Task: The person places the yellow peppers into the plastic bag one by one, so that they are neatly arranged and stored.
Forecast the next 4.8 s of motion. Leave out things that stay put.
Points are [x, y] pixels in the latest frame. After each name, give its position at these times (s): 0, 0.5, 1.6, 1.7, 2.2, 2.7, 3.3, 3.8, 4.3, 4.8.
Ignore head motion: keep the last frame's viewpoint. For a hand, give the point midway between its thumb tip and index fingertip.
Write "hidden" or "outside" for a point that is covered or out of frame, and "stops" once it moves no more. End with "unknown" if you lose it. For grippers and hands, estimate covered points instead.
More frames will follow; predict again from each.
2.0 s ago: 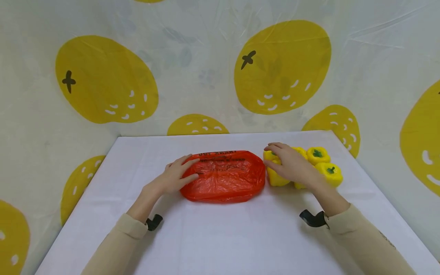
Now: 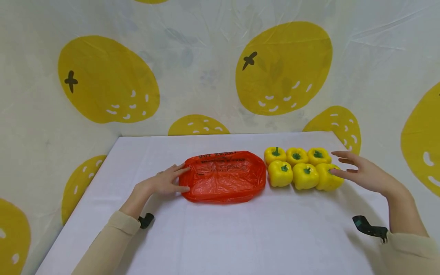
yellow bell pepper: [329, 177] [329, 177] [330, 177] [330, 177] [336, 174] [341, 165] [334, 152] [312, 144] [288, 142] [264, 146]
right hand: [338, 162] [339, 174] [337, 175] [337, 175] [345, 172] [350, 163] [343, 150] [321, 143] [297, 141] [272, 145]

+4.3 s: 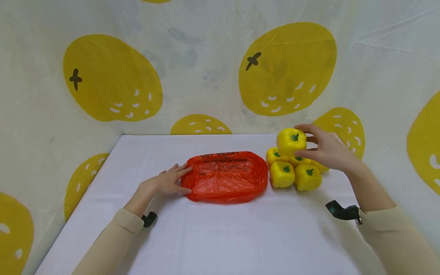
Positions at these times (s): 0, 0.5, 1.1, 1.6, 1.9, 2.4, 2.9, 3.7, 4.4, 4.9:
yellow bell pepper: [291, 142] [267, 146] [248, 152] [238, 153] [229, 156] [219, 160] [209, 161] stops
right hand: [300, 141] [275, 146] [255, 151] [243, 152] [235, 155] [224, 158] [214, 160] [214, 159] [231, 164] [255, 155]

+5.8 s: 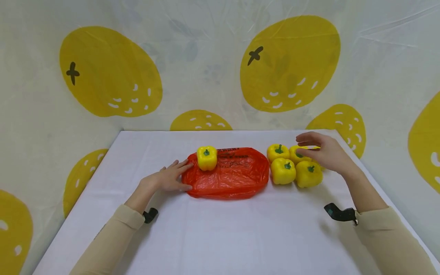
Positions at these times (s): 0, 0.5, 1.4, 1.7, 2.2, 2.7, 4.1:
yellow bell pepper: [324, 157] [324, 157] [324, 157] [324, 157] [323, 157] [326, 156] [310, 136]
right hand: [302, 145] [320, 144] [329, 151] [327, 153] [328, 154] [333, 154] [318, 133]

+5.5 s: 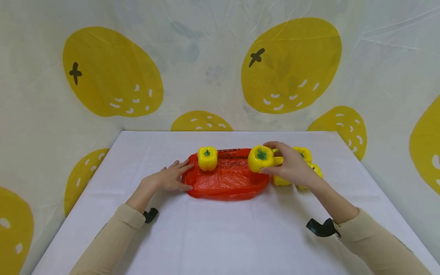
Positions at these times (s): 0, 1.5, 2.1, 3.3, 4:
yellow bell pepper: [261, 159] [220, 175] [211, 177] [206, 178] [207, 177]
right hand: [267, 158] [226, 174] [217, 176] [215, 177] [232, 173]

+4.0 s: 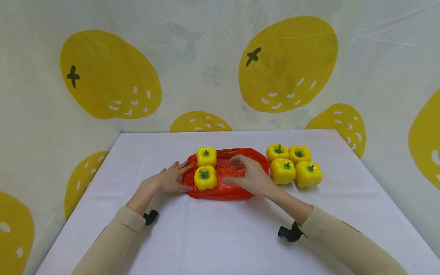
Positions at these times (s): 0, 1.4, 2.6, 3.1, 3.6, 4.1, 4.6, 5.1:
yellow bell pepper: [309, 174] [309, 174] [309, 174] [309, 174] [308, 174] [308, 174] [314, 168] [316, 159]
right hand: [231, 172] [288, 151] [316, 163] [315, 169] [315, 172] [315, 172] [322, 167] [324, 157]

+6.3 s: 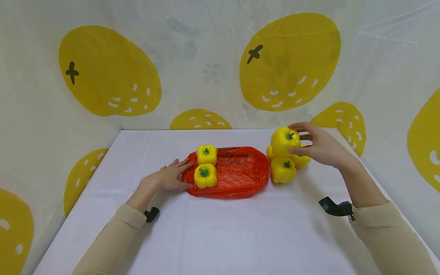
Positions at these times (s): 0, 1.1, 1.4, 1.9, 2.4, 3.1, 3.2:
yellow bell pepper: [285, 142] [249, 152] [243, 155] [235, 157] [230, 158] stops
right hand: [293, 139] [256, 151] [249, 153] [240, 155] [235, 156] stops

